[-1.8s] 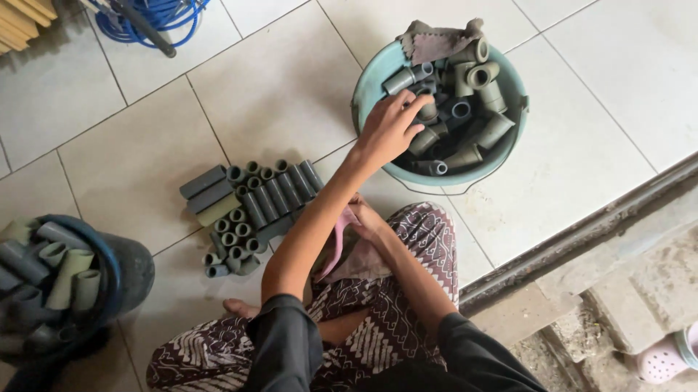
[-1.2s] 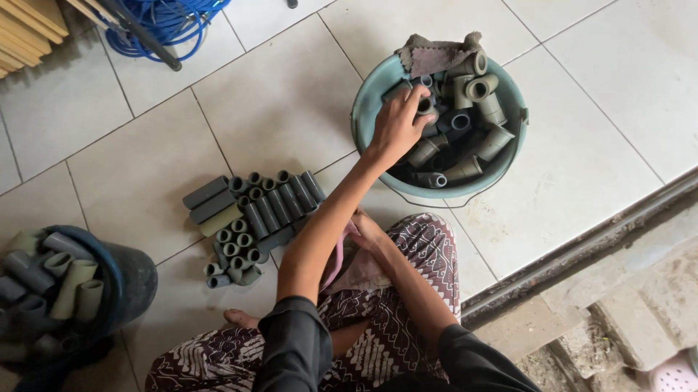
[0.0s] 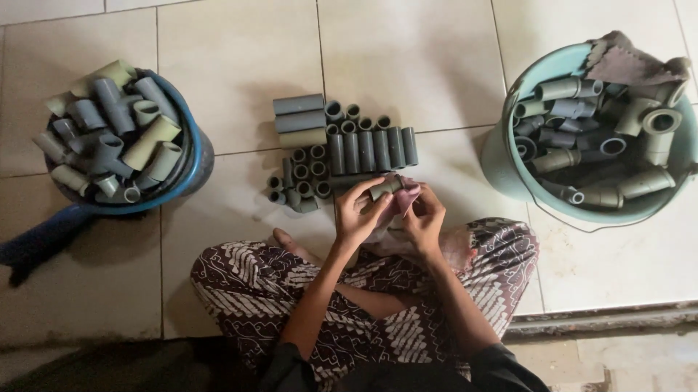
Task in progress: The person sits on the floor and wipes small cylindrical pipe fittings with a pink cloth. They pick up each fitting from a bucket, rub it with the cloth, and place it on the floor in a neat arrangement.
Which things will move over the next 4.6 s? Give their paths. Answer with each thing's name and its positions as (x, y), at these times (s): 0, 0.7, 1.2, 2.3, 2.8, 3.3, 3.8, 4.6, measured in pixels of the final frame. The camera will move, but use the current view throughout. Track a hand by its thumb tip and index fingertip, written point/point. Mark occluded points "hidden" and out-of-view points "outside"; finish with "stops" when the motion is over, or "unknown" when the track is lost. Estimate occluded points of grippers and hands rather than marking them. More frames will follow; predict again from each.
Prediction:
pink cloth: (401, 207) (416, 201) (418, 203) (402, 200) (410, 192) (413, 210) (412, 219) (426, 232)
olive-green flanged pipe fitting: (385, 189) (400, 201) (402, 205) (390, 193) (393, 194) (389, 204) (392, 218) (407, 235)
left hand: (392, 195)/(384, 176) (410, 208)/(401, 197) (411, 215)/(411, 195) (382, 197)/(391, 192) (397, 211)/(389, 189) (383, 219)/(382, 206) (395, 240)/(383, 225) (406, 256)/(389, 246)
right hand: (398, 191)/(400, 191) (417, 206)/(421, 198) (428, 194)/(422, 204) (412, 189)/(409, 197) (414, 189)/(408, 196) (399, 211)/(403, 196) (401, 233)/(400, 202) (417, 247)/(414, 219)

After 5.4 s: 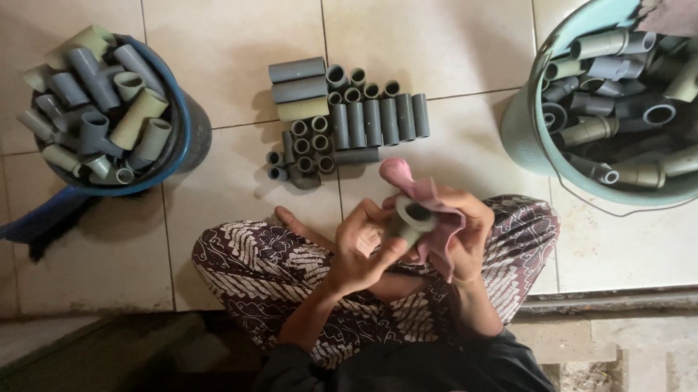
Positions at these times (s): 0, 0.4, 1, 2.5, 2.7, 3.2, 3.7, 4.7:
pink cloth: (436, 220) (415, 184) (390, 191) (376, 184) (385, 183) (391, 180) (399, 181) (421, 174)
olive-green flanged pipe fitting: (410, 221) (396, 183) (378, 166) (370, 153) (380, 156) (378, 164) (388, 165) (367, 175)
left hand: (412, 248)/(400, 230) (400, 206)/(384, 190) (380, 184)/(371, 174) (372, 164)/(363, 154) (383, 167)/(371, 152) (377, 175)/(365, 154) (377, 174)/(377, 157) (383, 184)/(362, 159)
right hand: (430, 244)/(420, 215) (393, 193)/(407, 188) (374, 180)/(376, 171) (370, 172)/(374, 172) (384, 167)/(382, 176) (379, 179)/(379, 194) (397, 175)/(388, 178) (429, 161)/(420, 150)

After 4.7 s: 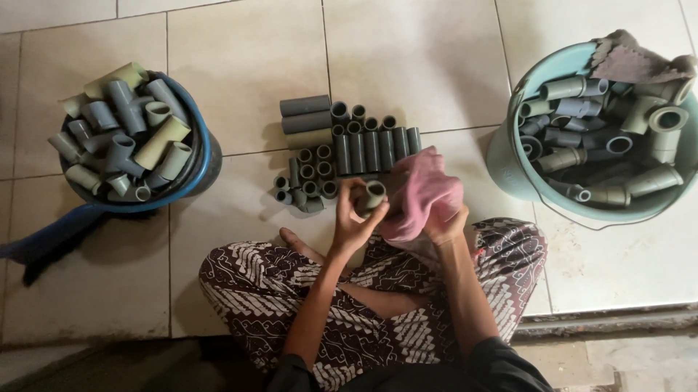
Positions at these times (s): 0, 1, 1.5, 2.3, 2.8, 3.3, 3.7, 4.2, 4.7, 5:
pink cloth: (421, 196) (403, 227) (397, 219) (397, 226) (396, 229) (398, 221) (402, 234) (389, 227) (395, 217) (388, 221)
olive-green flanged pipe fitting: (372, 196) (377, 218) (380, 197) (384, 202) (373, 196) (376, 202) (378, 210) (372, 202) (372, 197) (368, 194)
left hand: (387, 204)/(368, 182) (409, 221)/(392, 202) (375, 195)/(385, 181) (384, 200)/(381, 189) (373, 196)/(372, 180) (384, 211)/(385, 187) (376, 214)/(392, 209) (371, 201)/(374, 192) (377, 210)/(353, 181) (364, 195)/(367, 172)
right hand: (427, 184)/(419, 174) (386, 225)/(389, 204) (390, 197)/(394, 193) (394, 197)/(394, 196) (385, 207)/(383, 207) (391, 198)/(389, 195) (392, 209)/(384, 210) (383, 209)/(379, 210) (395, 199)/(390, 191) (381, 205)/(384, 193)

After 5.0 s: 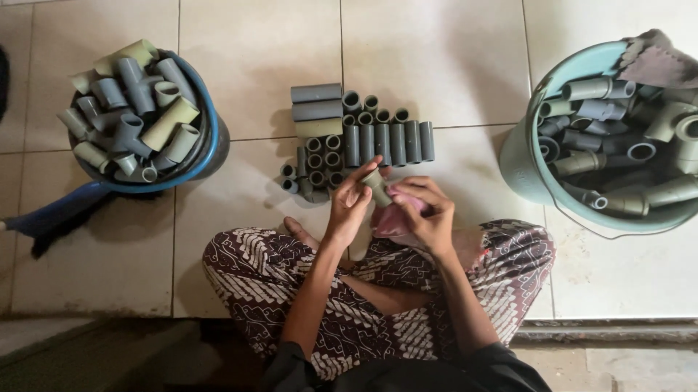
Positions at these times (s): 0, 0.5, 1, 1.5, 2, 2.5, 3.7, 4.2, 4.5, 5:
pink cloth: (395, 216) (384, 218) (395, 207) (388, 225) (392, 222) (392, 220) (422, 209) (426, 227) (428, 204) (416, 172)
olive-green flanged pipe fitting: (376, 187) (371, 182) (380, 186) (338, 181) (281, 155) (285, 155) stops
blue-gray stepped pipe fitting: (601, 110) (601, 110) (601, 110) (601, 110) (601, 110) (601, 110) (601, 110) (601, 110) (642, 94) (381, 130)
left hand: (373, 187)/(376, 164) (371, 184)/(366, 163) (381, 187)/(365, 164) (352, 180)/(336, 164) (287, 155)/(281, 141) (282, 148)/(283, 144) (577, 132)/(586, 123) (553, 118)/(591, 98) (641, 113)/(637, 89) (386, 143)/(379, 115)
right hand: (389, 198)/(393, 186) (378, 195)/(379, 196) (397, 175)/(398, 183) (385, 200)/(381, 198) (389, 199)/(384, 196) (391, 196)/(387, 194) (424, 182)/(419, 181) (427, 186)/(424, 172) (430, 178)/(423, 167) (411, 138)/(415, 129)

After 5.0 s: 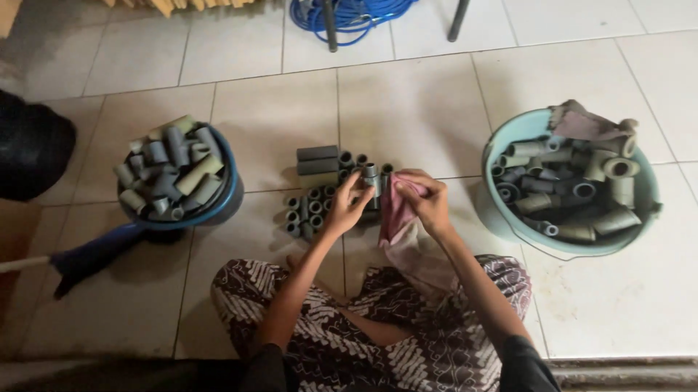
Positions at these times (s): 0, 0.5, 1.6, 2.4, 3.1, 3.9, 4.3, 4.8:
pink cloth: (399, 212) (376, 220) (374, 221) (376, 219) (385, 217) (387, 222) (385, 216) (382, 224)
blue-gray stepped pipe fitting: (371, 181) (366, 195) (368, 192) (368, 193) (366, 198) stops
left hand: (375, 190)/(369, 169) (373, 204)/(366, 188) (374, 201)/(370, 185) (373, 201)/(370, 186) (371, 206)/(366, 183) (374, 205)/(369, 189) (374, 205)/(366, 189) (370, 207)/(365, 198)
right hand: (393, 185)/(396, 178) (367, 202)/(370, 205) (371, 194)/(375, 194) (375, 196)/(379, 196) (380, 196)/(377, 190) (390, 199)/(383, 196) (377, 195)/(377, 189) (376, 206)/(375, 196)

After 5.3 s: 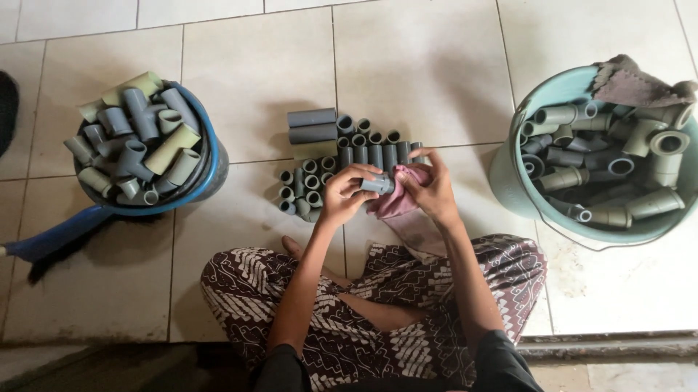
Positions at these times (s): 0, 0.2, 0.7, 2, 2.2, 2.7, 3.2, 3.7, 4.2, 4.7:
pink cloth: (399, 196) (392, 198) (386, 196) (403, 195) (403, 200) (382, 202) (373, 200) (369, 216) (371, 208) (385, 239)
blue-gray stepped pipe fitting: (377, 185) (370, 178) (369, 178) (389, 179) (387, 178) (366, 179) (358, 173) (358, 185) (368, 176) (381, 211)
left hand: (381, 192)/(376, 180) (373, 187)/(367, 176) (373, 185)/(366, 174) (395, 189)/(386, 169) (390, 188)/(387, 162) (379, 187)/(372, 166) (369, 181)/(359, 158) (369, 195)/(339, 163) (372, 181)/(365, 177) (387, 217)/(376, 196)
right hand: (396, 175)/(400, 164) (384, 183)/(379, 170) (384, 188)/(391, 181) (399, 169)/(398, 172) (405, 179)/(406, 178) (387, 187)/(377, 186) (379, 183)/(370, 177) (376, 204)/(369, 210) (375, 198)/(377, 201) (385, 231)/(382, 229)

